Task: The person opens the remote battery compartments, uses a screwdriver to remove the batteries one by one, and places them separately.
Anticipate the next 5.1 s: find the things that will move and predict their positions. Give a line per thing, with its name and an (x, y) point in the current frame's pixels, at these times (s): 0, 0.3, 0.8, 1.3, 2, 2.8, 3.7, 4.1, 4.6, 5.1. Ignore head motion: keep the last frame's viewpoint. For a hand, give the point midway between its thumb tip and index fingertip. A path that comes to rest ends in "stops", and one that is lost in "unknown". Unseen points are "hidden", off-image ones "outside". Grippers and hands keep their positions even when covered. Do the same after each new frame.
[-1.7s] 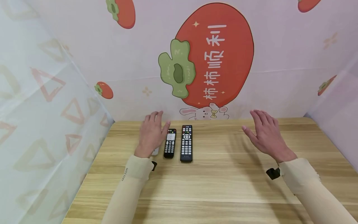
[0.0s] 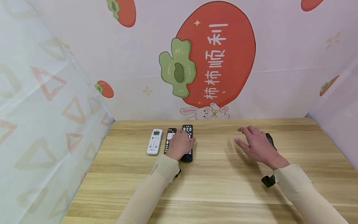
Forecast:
large black remote control: (187, 144) (187, 144) (188, 143) (191, 143) (203, 145) (213, 152) (214, 158) stops
left hand: (185, 136) (187, 139) (186, 141) (189, 141) (201, 146) (208, 155) (208, 161) (208, 161) (205, 160) (201, 162)
right hand: (235, 136) (234, 138) (231, 142) (229, 144) (226, 147) (222, 152) (219, 157) (218, 159) stops

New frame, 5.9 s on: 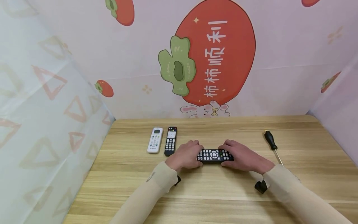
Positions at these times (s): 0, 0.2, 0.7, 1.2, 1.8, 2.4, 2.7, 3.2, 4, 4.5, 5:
right hand: (217, 158) (218, 158) (220, 158) (220, 157) (220, 156) (220, 156) (219, 156) (219, 156) (220, 150) (220, 151) (221, 144)

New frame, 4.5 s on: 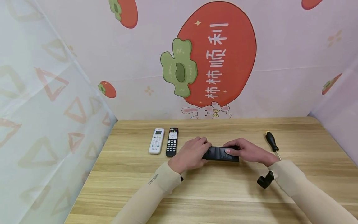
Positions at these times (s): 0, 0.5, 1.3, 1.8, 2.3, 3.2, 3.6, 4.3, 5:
large black remote control: (218, 154) (215, 150) (214, 144) (215, 144) (213, 148) stops
black battery cover: (209, 153) (208, 151) (209, 148) (210, 149) (211, 158) (213, 156) stops
left hand: (207, 155) (206, 154) (205, 151) (207, 152) (207, 147) (198, 146) stops
right hand: (221, 151) (223, 145) (223, 137) (222, 135) (218, 130) (210, 127) (209, 129) stops

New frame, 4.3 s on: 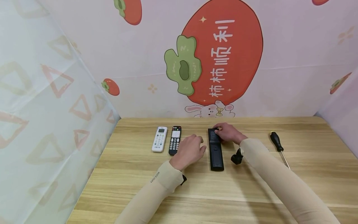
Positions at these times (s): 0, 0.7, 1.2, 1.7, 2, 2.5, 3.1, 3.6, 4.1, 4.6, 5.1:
left hand: (202, 145) (202, 145) (203, 147) (206, 149) (210, 152) (213, 155) stops
right hand: (212, 130) (212, 130) (214, 131) (217, 139) (219, 145) (219, 149) (214, 156) stops

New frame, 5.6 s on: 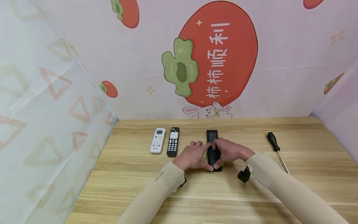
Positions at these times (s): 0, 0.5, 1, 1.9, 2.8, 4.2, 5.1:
black battery cover: (214, 157) (214, 157) (215, 157) (226, 146) (250, 137) (255, 139) (256, 138)
right hand: (211, 158) (212, 158) (211, 152) (224, 140) (249, 132) (252, 132) (255, 132)

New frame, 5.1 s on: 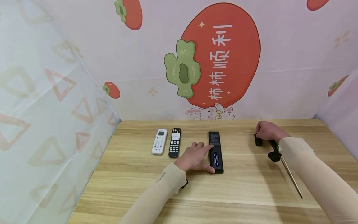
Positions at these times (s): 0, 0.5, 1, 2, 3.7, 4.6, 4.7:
black-handled screwdriver: (282, 159) (282, 159) (282, 159) (282, 159) (281, 156) (264, 147) (263, 146)
right hand: (257, 134) (257, 134) (260, 131) (274, 143) (270, 141) (254, 131) (253, 129)

